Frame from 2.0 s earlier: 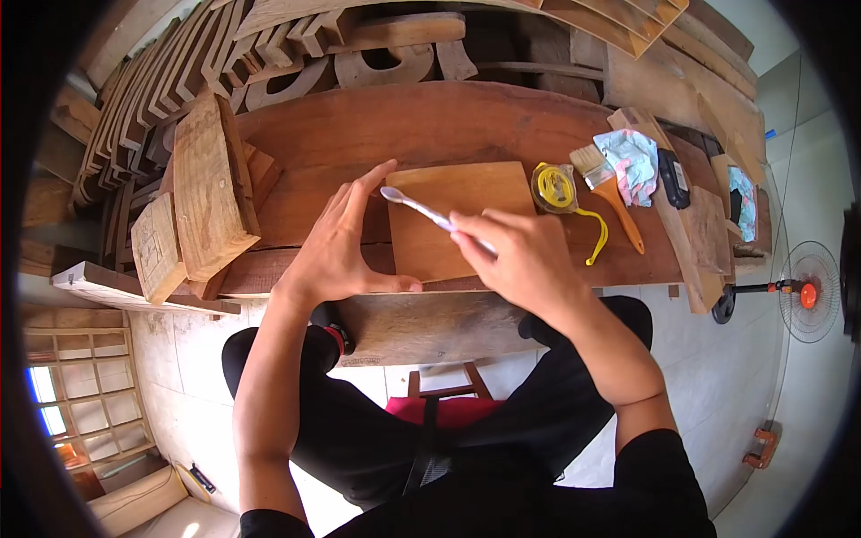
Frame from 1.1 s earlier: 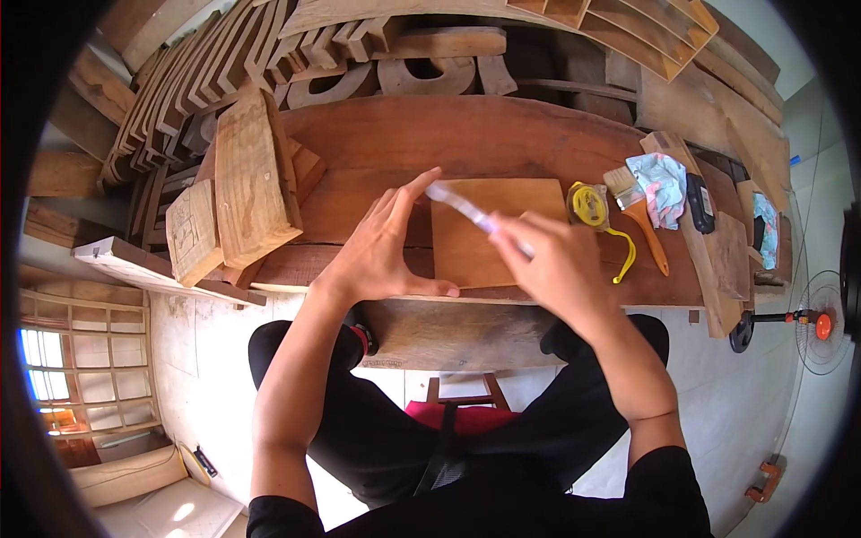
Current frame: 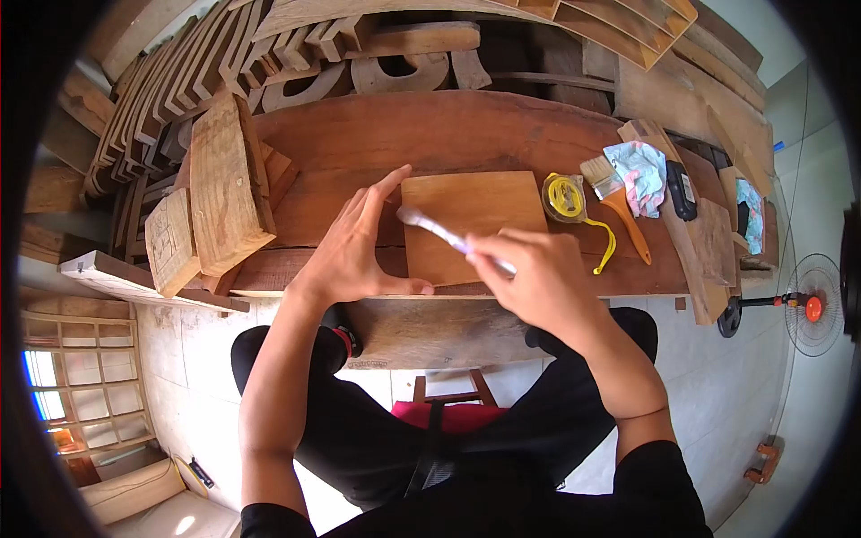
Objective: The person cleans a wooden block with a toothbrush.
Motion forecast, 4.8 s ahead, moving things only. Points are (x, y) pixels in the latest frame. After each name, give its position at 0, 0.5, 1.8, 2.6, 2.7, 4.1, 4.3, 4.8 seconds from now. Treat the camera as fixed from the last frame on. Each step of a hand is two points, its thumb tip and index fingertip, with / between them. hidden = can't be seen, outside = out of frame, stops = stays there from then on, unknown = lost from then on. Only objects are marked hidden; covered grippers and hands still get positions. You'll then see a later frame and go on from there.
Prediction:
white and purple toothbrush: (455, 239) (485, 202) (490, 201) (465, 227) (499, 190) (463, 243) (492, 207) (496, 205)
right hand: (473, 259)/(473, 249) (498, 224)/(502, 214) (504, 219)/(505, 210) (489, 236)/(488, 224) (504, 223)/(504, 210) (488, 264)/(488, 249) (509, 232)/(511, 218) (510, 225)/(515, 209)

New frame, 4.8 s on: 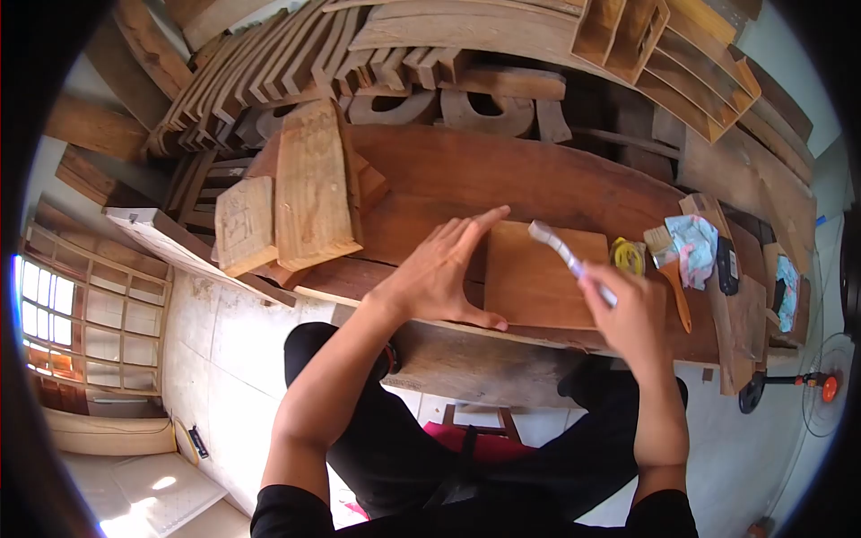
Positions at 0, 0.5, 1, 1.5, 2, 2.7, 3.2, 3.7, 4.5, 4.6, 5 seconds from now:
white and purple toothbrush: (572, 261) (550, 282) (565, 264) (580, 257) (539, 288) (545, 288) (548, 284) (588, 257) (524, 303) (580, 260) (580, 266)
right hand: (581, 281)/(587, 267) (562, 298)/(564, 289) (574, 292)/(575, 281) (588, 276)/(590, 273) (559, 306)/(562, 300) (564, 311)/(569, 303) (563, 306)/(567, 298) (595, 276)/(597, 269) (541, 325)/(547, 314) (589, 279)/(592, 274) (580, 290)/(587, 282)

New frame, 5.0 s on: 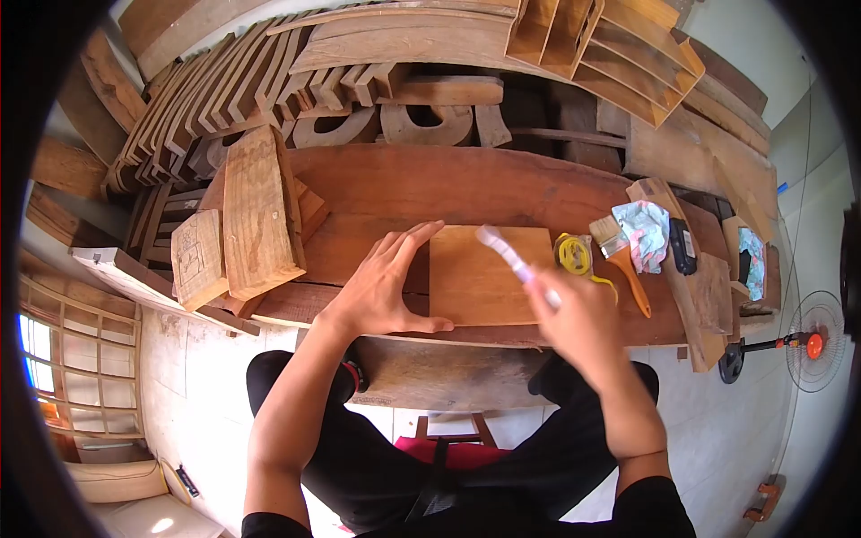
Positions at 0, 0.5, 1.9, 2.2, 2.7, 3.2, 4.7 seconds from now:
white and purple toothbrush: (519, 266) (518, 259) (482, 303) (476, 308) (525, 268) (471, 308) (481, 304)
right hand: (523, 290)/(529, 281) (528, 282)/(530, 271) (503, 322)/(505, 311) (499, 326)/(502, 312) (533, 292)/(537, 281) (487, 331)/(490, 314) (496, 324)/(501, 316)

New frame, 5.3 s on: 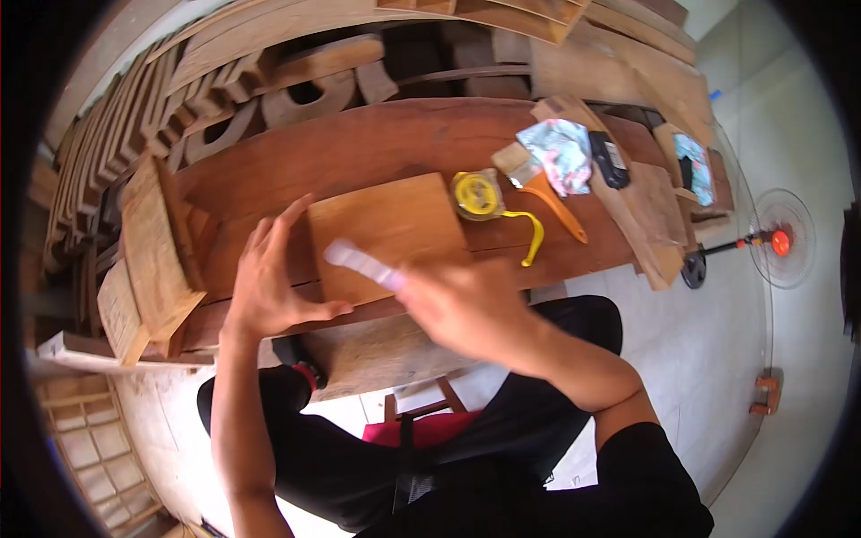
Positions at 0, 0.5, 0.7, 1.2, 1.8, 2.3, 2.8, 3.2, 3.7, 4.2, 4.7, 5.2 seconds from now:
white and purple toothbrush: (381, 273) (446, 201) (378, 284) (382, 256) (376, 285) (415, 232) (410, 247) (407, 246) (408, 227) (388, 275) (423, 223) (392, 296)
right hand: (405, 295)/(409, 282) (455, 232)/(460, 224) (406, 300)/(403, 283) (408, 272)/(407, 259) (400, 290)/(401, 278) (426, 259)/(431, 246) (429, 263)/(444, 265) (423, 263)/(435, 262) (422, 241)/(431, 241) (409, 295)/(417, 286) (437, 240)/(449, 244) (419, 305)/(424, 298)

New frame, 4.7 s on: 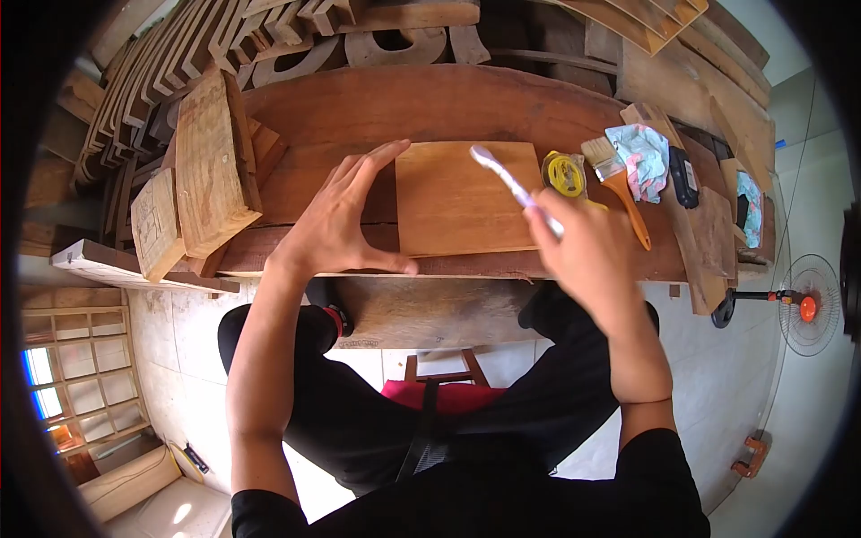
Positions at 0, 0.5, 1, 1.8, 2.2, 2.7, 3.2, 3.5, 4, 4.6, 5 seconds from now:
white and purple toothbrush: (518, 190) (474, 255) (501, 235) (541, 184) (544, 183) (498, 204) (451, 234) (464, 232) (513, 204) (496, 221) (457, 258)
right hand: (530, 210)/(538, 217) (501, 269)/(505, 264) (524, 257)/(526, 246) (552, 205)/(561, 213) (541, 211)/(554, 217) (509, 228)/(516, 224) (473, 249)/(488, 247) (489, 247)/(503, 246) (530, 228)/(540, 231) (514, 244)/(525, 245) (480, 270)/(494, 268)

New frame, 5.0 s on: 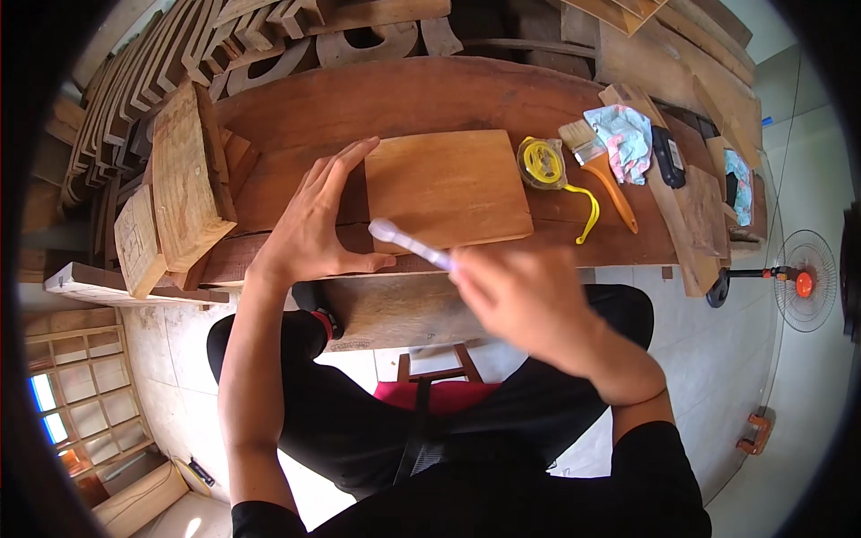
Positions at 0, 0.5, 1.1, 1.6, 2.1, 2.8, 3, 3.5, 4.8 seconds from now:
white and purple toothbrush: (430, 254) (444, 226) (526, 162) (520, 173) (489, 205) (533, 165) (490, 205) (479, 212) (450, 207)
flat rectangular wooden block: (447, 191) (445, 192) (445, 190) (446, 190) (446, 190) (447, 190) (444, 190) (444, 191) (427, 170)
left hand: (385, 259)/(373, 140) (385, 258)/(372, 140) (384, 259)/(370, 139) (381, 259)/(370, 137) (381, 258)/(371, 136) (383, 257)/(372, 139) (384, 257)/(373, 139) (384, 255)/(373, 137) (374, 242)/(355, 128)
right hand: (455, 265)/(470, 262) (469, 250)/(485, 251) (534, 183)/(548, 189) (533, 195)/(542, 199) (510, 218)/(520, 223) (540, 187)/(548, 188) (510, 224)/(519, 227) (497, 236)/(511, 237) (469, 226)/(480, 226)

